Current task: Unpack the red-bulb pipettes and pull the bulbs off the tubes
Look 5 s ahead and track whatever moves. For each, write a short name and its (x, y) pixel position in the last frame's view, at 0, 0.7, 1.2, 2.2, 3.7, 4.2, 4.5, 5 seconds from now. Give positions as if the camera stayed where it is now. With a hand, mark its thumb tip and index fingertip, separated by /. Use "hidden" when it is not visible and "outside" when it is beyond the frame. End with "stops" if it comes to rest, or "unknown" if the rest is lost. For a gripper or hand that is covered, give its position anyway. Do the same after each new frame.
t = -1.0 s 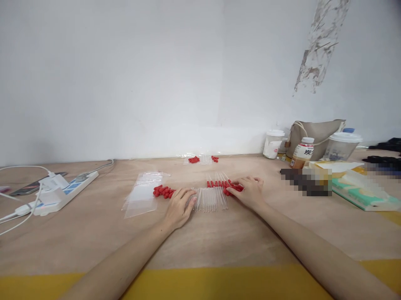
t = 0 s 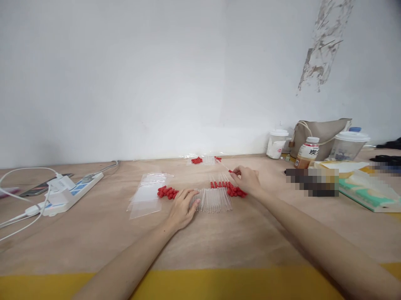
red rubber bulb: (232, 172) (217, 203) (218, 203) (242, 182) hidden hidden hidden hidden
clear pipette tube: (223, 165) (207, 204) (208, 204) (194, 200) hidden hidden hidden hidden
red rubber bulb: (229, 184) (229, 184) (229, 184) (229, 184) hidden (220, 207) (216, 209) (229, 194)
clear pipette tube: (226, 177) (226, 177) (226, 177) (226, 177) hidden (207, 207) (208, 209) (191, 197)
left hand: (197, 200)/(200, 193) (205, 205)/(207, 205) (203, 205)/(205, 206) (203, 208)/(204, 198) (201, 214)/(196, 189) (203, 210)/(203, 199) (207, 210)/(209, 211) (187, 197)/(192, 193)
right hand: (233, 174)/(234, 174) (220, 204)/(218, 203) (226, 203)/(221, 203) (245, 182)/(248, 177) unknown

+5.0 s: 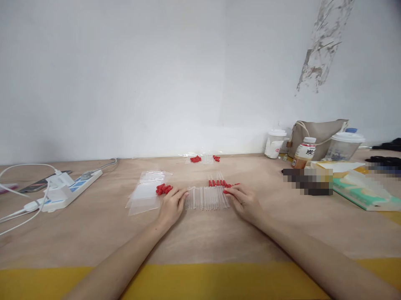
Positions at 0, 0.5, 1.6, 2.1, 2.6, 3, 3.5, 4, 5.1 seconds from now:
red rubber bulb: (226, 192) (241, 177) (247, 184) stops
red rubber bulb: (224, 182) (224, 182) (224, 182) (224, 182) (225, 178) (221, 183) (212, 204) (212, 208) (241, 181)
clear pipette tube: (222, 175) (222, 175) (222, 175) (222, 175) (223, 171) (211, 181) (204, 205) (204, 208) (190, 198)
left hand: (185, 195)/(190, 191) (186, 192)/(190, 192) (189, 194)/(192, 192) (188, 194)/(191, 191) (189, 194)/(192, 192) (190, 194)/(188, 182) (202, 205)/(206, 205) (201, 207)/(204, 209) (192, 198)/(193, 197)
right hand: (231, 195)/(225, 192) (244, 177)/(247, 177) (248, 179)/(247, 183) (233, 174)/(237, 176) (224, 178)/(227, 178) (221, 186)/(220, 183) (213, 205)/(211, 203) (214, 208)/(216, 209) (245, 181)/(246, 182)

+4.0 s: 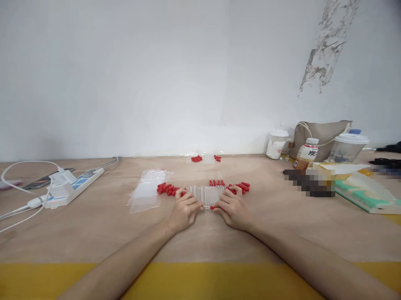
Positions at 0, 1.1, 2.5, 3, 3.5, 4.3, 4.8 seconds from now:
red rubber bulb: (213, 208) (242, 181) hidden (245, 176) stops
clear pipette tube: (205, 208) (190, 197) hidden hidden hidden hidden hidden
red rubber bulb: (222, 182) (222, 182) (224, 180) (221, 197) (217, 201) (252, 170) (243, 181)
clear pipette tube: (221, 175) (221, 175) (221, 172) (207, 198) (207, 202) (193, 183) (195, 193)
left hand: (201, 206)/(204, 208) (193, 197)/(194, 196) (189, 205)/(188, 186) (197, 201)/(199, 188) (201, 203)/(203, 204) (189, 189)/(194, 184) (198, 196)/(199, 197)
right hand: (215, 208)/(217, 209) (246, 181)/(247, 182) (225, 178)/(227, 179) (224, 197)/(222, 196) (220, 200)/(219, 202) (253, 173)/(254, 169) (244, 180)/(244, 182)

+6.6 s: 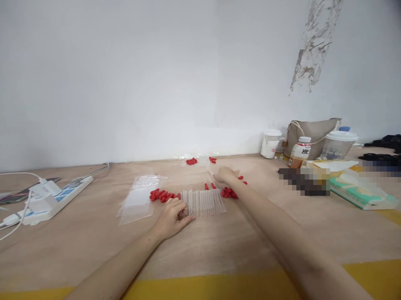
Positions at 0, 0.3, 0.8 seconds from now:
red rubber bulb: (215, 190) (216, 199) (210, 212)
clear pipette tube: (209, 185) (203, 201) (201, 213)
left hand: (193, 215)/(183, 217) (191, 208)/(187, 199) (198, 213)/(200, 214)

